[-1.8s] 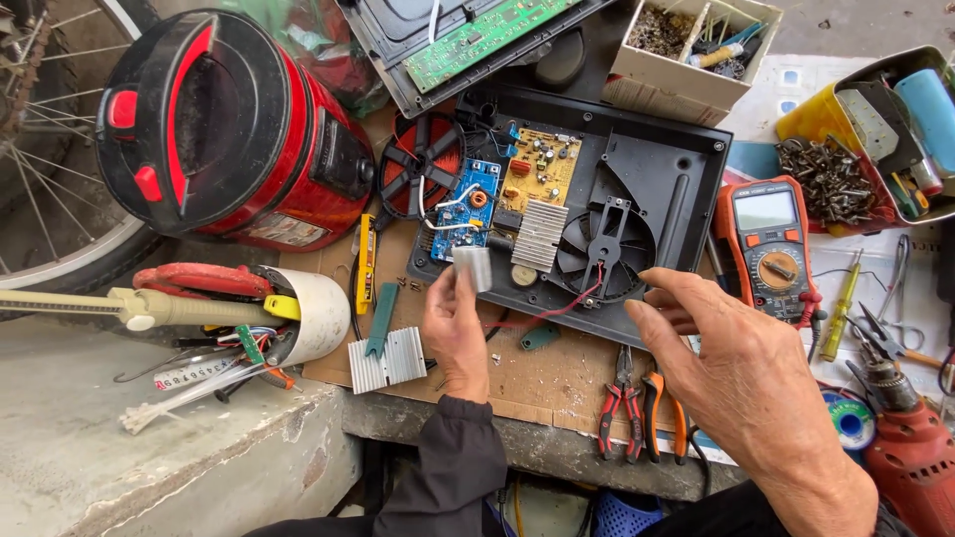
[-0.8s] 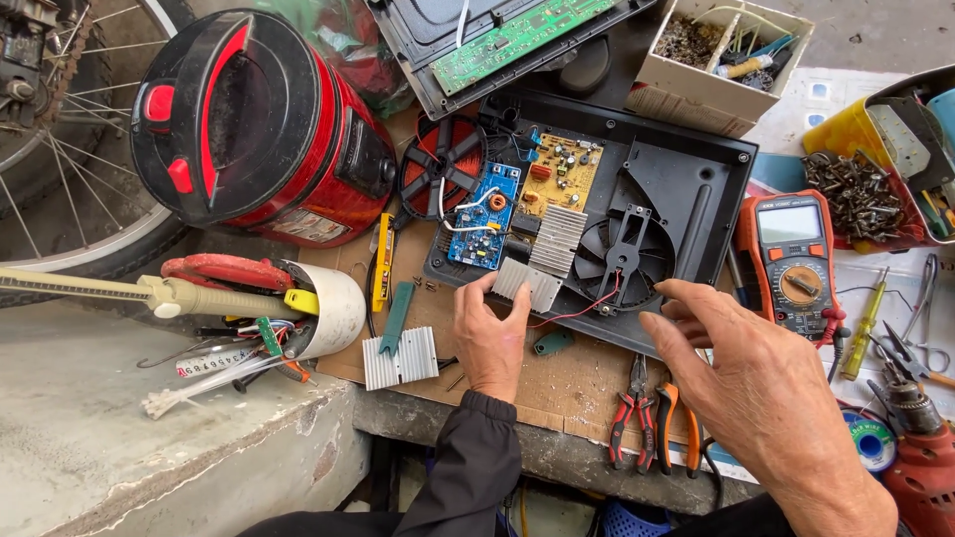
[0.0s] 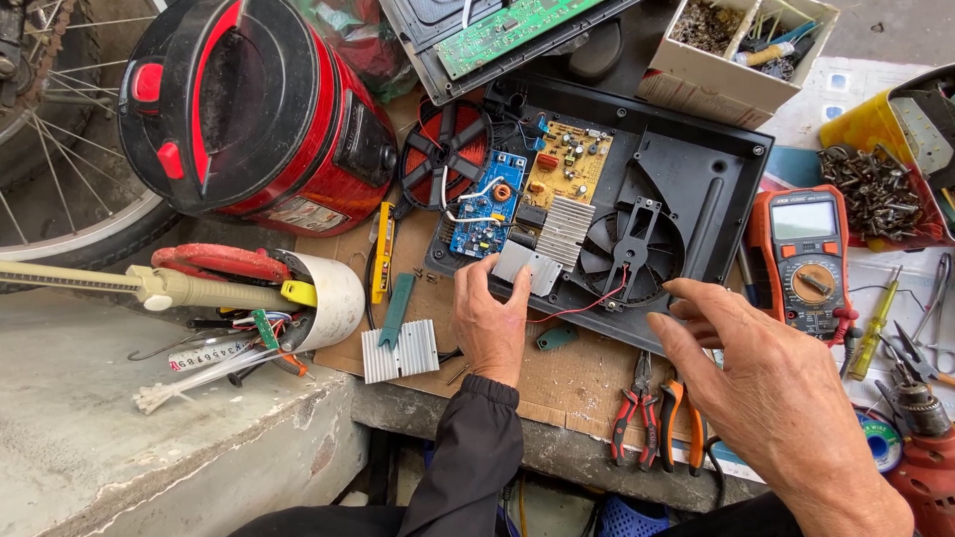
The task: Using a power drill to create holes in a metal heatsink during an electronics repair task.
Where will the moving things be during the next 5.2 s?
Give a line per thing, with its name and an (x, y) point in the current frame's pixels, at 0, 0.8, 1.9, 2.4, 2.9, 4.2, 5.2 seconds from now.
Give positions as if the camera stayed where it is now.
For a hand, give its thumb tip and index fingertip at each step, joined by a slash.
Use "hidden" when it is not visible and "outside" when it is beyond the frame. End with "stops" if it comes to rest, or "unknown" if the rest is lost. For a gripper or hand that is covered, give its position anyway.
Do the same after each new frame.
red corded power drill: (928, 477) (928, 477) (928, 477) (928, 477) (928, 477) outside (792, 359)
left hand: (526, 272)/(497, 261) (525, 275)/(500, 260) (543, 270)/(498, 251) (544, 271)/(502, 251) (537, 285)/(495, 250) (487, 312)/(484, 300) (528, 292)/(489, 262)
right hand: (661, 330)/(668, 293) (656, 341)/(665, 299) (651, 339)/(660, 290) (714, 320)/(714, 276) outside (906, 461)/(901, 451) (774, 382)/(812, 294)

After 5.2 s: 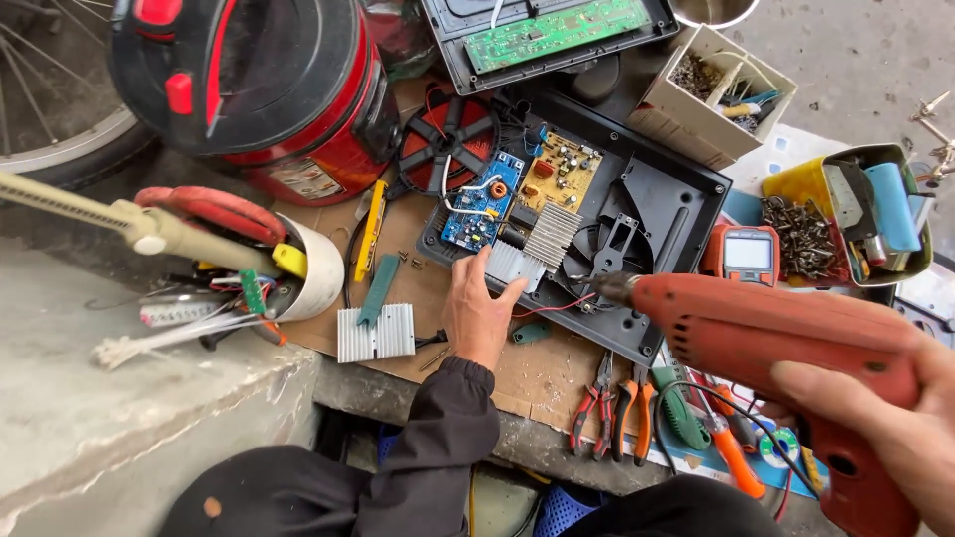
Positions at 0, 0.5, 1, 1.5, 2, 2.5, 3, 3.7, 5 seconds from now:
red corded power drill: (776, 340) (708, 291) (680, 289) (673, 286) (643, 274) (595, 252) (592, 255) stops
right hand: (762, 357)/(787, 293) (690, 308)/(716, 256) (660, 305)/(684, 262) (650, 297)/(673, 262) (615, 295)/(634, 243) (548, 283)/(576, 267) (554, 294)/(579, 270) (556, 286)/(590, 266) (546, 294)/(536, 283)

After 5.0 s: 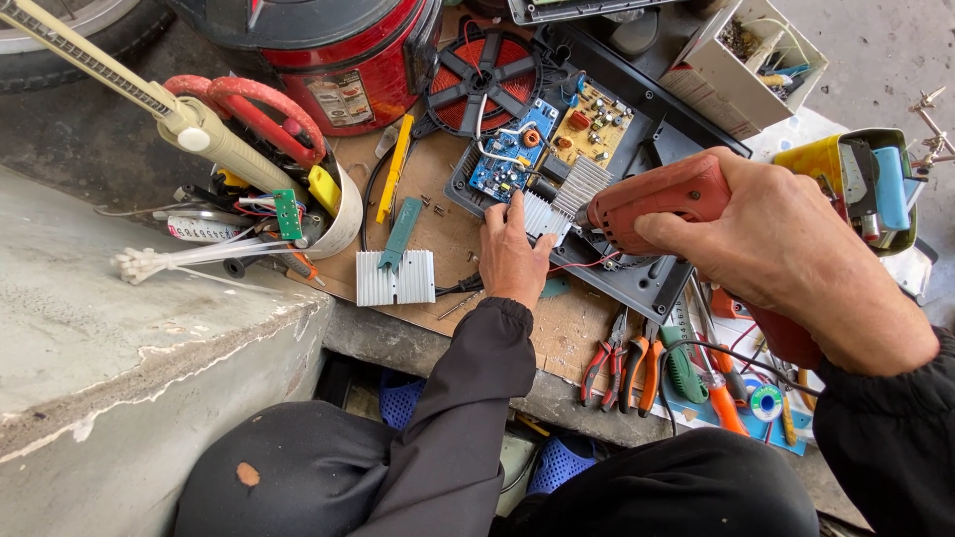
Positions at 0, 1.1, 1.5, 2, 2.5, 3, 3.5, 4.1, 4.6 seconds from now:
right hand: (648, 225)/(625, 217) (653, 218)/(653, 216) (657, 217)/(668, 211) (659, 211)/(667, 212) (655, 209)/(670, 207) (668, 210)/(661, 207) stops

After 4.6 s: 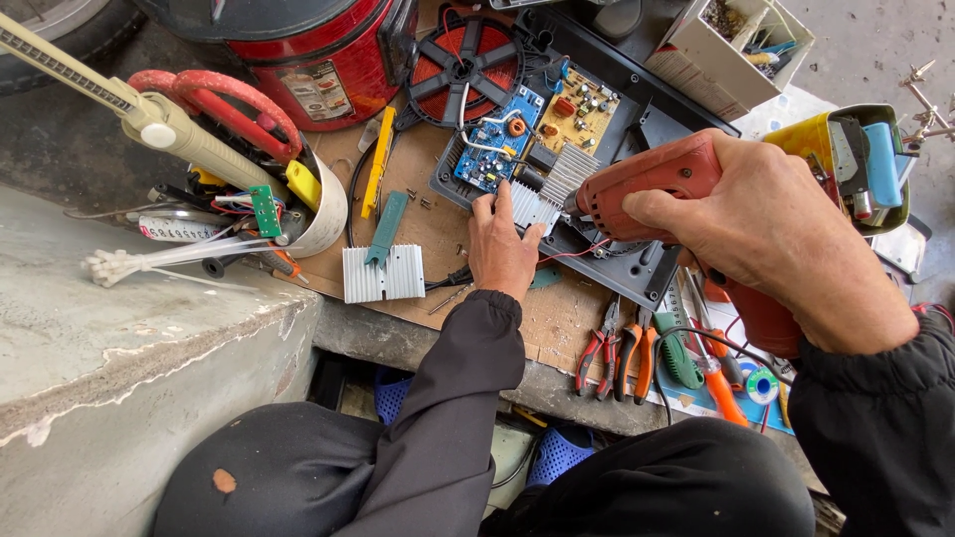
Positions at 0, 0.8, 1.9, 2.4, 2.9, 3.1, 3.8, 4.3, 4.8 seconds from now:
right hand: (649, 196)/(647, 195) (646, 197)/(652, 199) (642, 193)/(647, 186) (638, 192)/(652, 187) (642, 194)/(655, 192) (648, 194)/(658, 193) (644, 198)/(657, 193) (640, 194)/(653, 191) (624, 202)/(620, 199)

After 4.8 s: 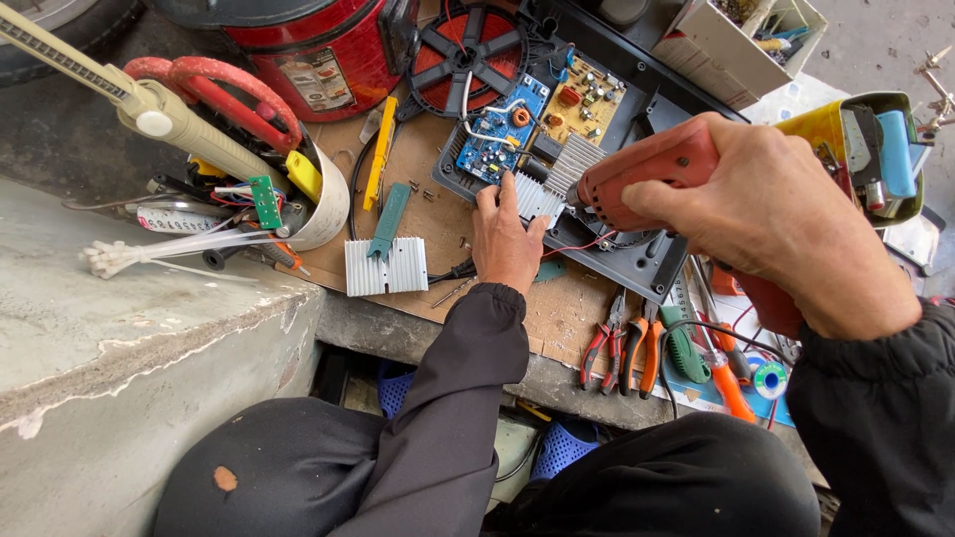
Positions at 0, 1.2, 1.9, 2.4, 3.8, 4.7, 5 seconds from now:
red corded power drill: (662, 164) (666, 188) (642, 195) (662, 194) (662, 216) (658, 208) (640, 219)
right hand: (631, 192)/(627, 189) (664, 212)/(645, 197) (605, 215)/(617, 199) (622, 208)/(647, 189) (636, 260)/(653, 201) (652, 267)/(652, 197) (664, 287)/(633, 197)

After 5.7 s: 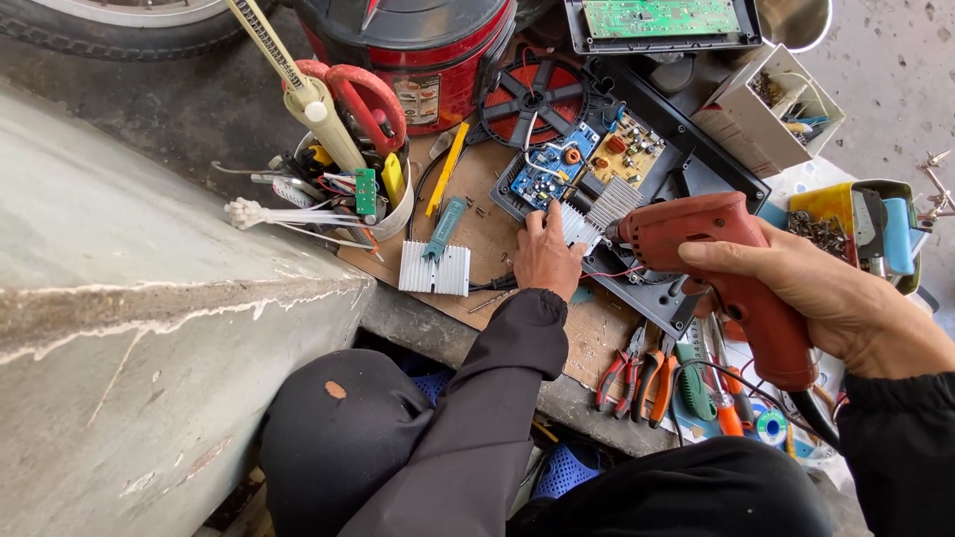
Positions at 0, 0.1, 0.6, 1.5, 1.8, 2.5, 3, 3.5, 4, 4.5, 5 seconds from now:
red corded power drill: (701, 231) (702, 234) (703, 226) (715, 225) (716, 227) (736, 238) (737, 242) (741, 241) (742, 244) (739, 236) (758, 234)
right hand: (684, 254)/(681, 241) (683, 259)/(690, 237) (674, 253)/(697, 230) (679, 229)/(694, 230) (685, 232)/(696, 231) (710, 238)/(720, 239) (709, 240)/(714, 242) (715, 243)/(722, 240) (718, 244)/(730, 240) (713, 234)/(721, 241) (736, 237)/(752, 236)

